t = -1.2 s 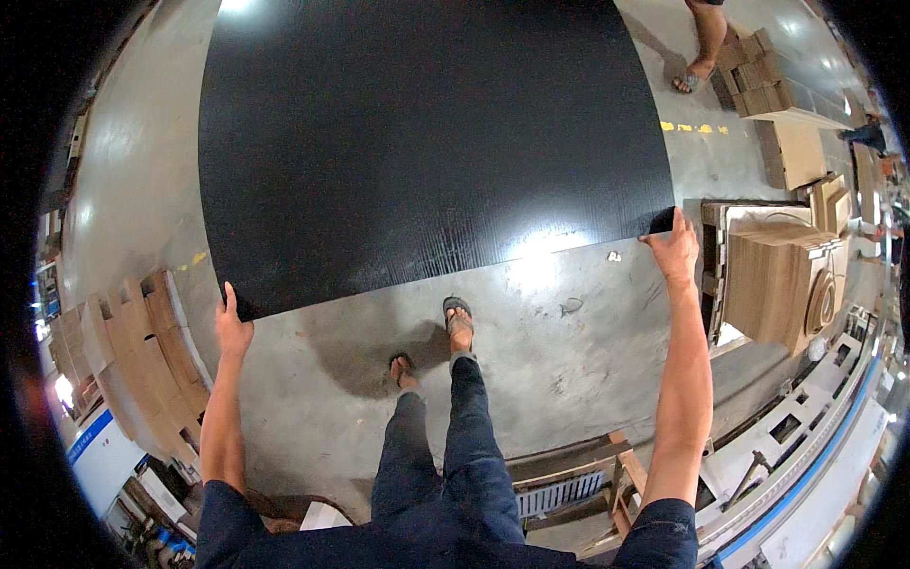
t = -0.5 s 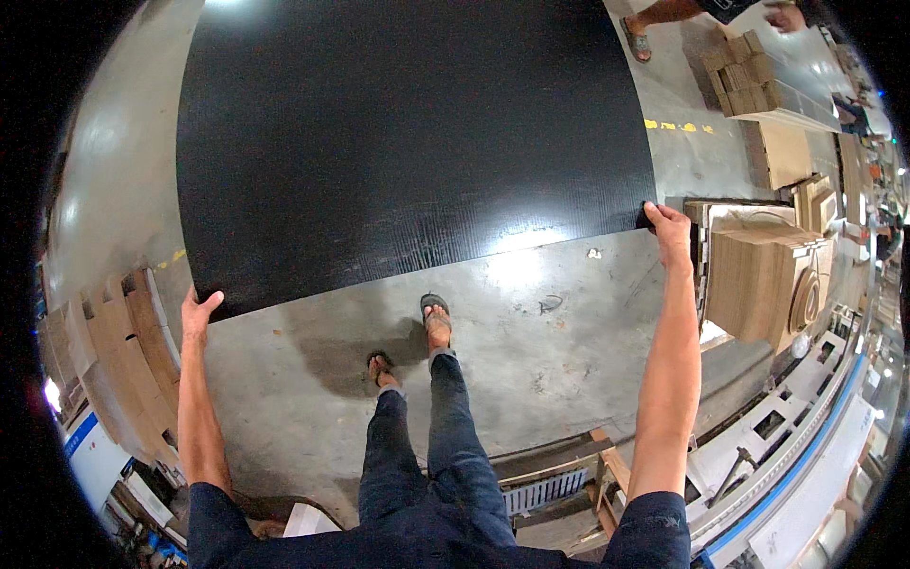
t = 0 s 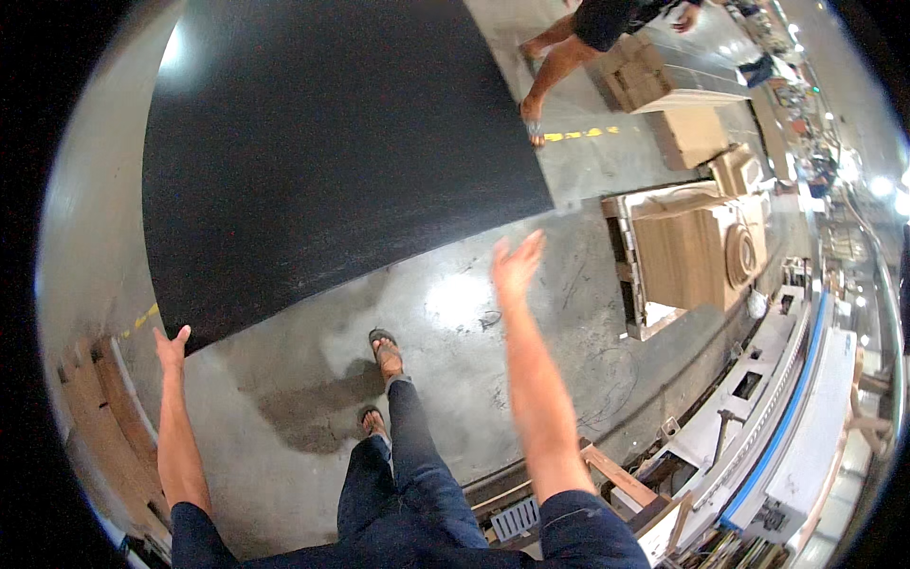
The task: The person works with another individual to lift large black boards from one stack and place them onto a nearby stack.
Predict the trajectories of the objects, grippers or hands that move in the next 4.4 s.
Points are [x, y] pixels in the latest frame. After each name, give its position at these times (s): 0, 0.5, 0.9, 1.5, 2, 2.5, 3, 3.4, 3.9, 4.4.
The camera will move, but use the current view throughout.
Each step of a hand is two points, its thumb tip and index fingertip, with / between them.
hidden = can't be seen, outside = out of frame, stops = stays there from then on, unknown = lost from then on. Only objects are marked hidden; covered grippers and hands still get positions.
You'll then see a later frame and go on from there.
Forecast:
left hand: [182, 329]/[153, 325] [358, 440]/[350, 425] [326, 398]/[324, 400] [435, 427]/[430, 428] [386, 428]/[384, 427] [375, 436]/[374, 437] [397, 448]/[395, 451] [411, 446]/[408, 448] [402, 447]/[399, 450] [397, 441]/[394, 445]
right hand: [497, 243]/[530, 229] [446, 515]/[446, 499] [476, 498]/[464, 499] [487, 499]/[471, 496] [509, 508]/[493, 503] [502, 509]/[486, 504] [490, 507]/[474, 502] [490, 507]/[475, 503] [496, 510]/[481, 507] [496, 515]/[482, 512]

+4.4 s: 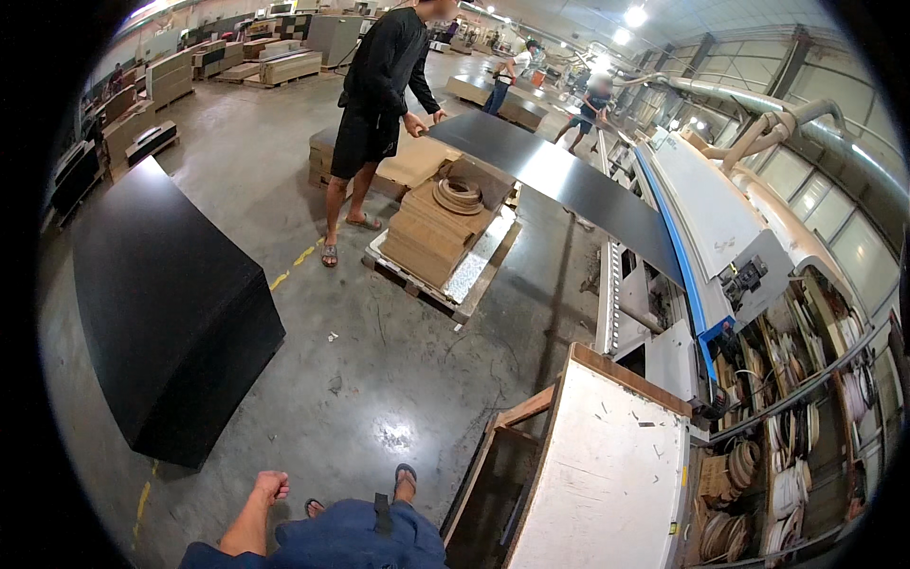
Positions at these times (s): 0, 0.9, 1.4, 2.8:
left hand: [284, 478]/[284, 481] [297, 472]/[297, 474] [288, 475]/[288, 478] [424, 363]/[425, 368]
right hand: [444, 518]/[431, 525] [466, 519]/[454, 527] [452, 467]/[446, 474] [514, 424]/[502, 424]

